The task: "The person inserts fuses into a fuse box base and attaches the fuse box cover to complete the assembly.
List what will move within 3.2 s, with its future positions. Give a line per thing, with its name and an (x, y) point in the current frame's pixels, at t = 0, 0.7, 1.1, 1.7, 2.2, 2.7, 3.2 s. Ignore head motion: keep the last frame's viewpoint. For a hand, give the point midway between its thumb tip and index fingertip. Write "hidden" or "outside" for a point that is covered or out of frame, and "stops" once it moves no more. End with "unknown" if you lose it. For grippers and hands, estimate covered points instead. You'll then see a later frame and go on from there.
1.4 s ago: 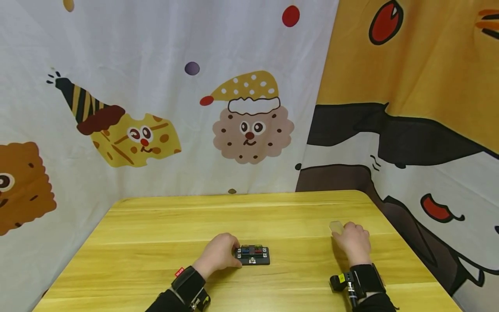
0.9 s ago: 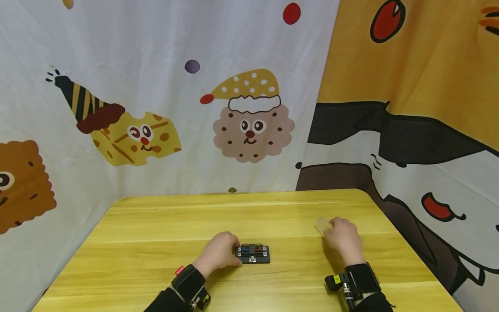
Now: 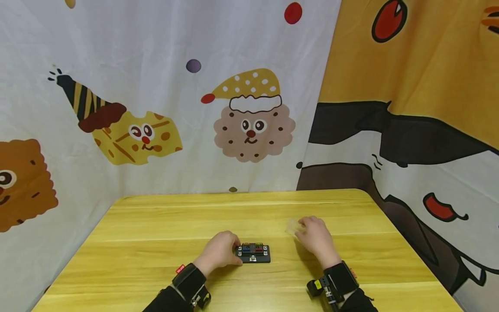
clear plastic fuse box cover: (295, 227) (265, 234) (254, 239) (251, 246) (251, 247) (250, 247) hidden
left hand: (243, 258) (243, 258) (243, 258) (243, 259) (243, 259) (247, 248) unknown
right hand: (301, 229) (271, 234) (260, 240) (256, 245) stops

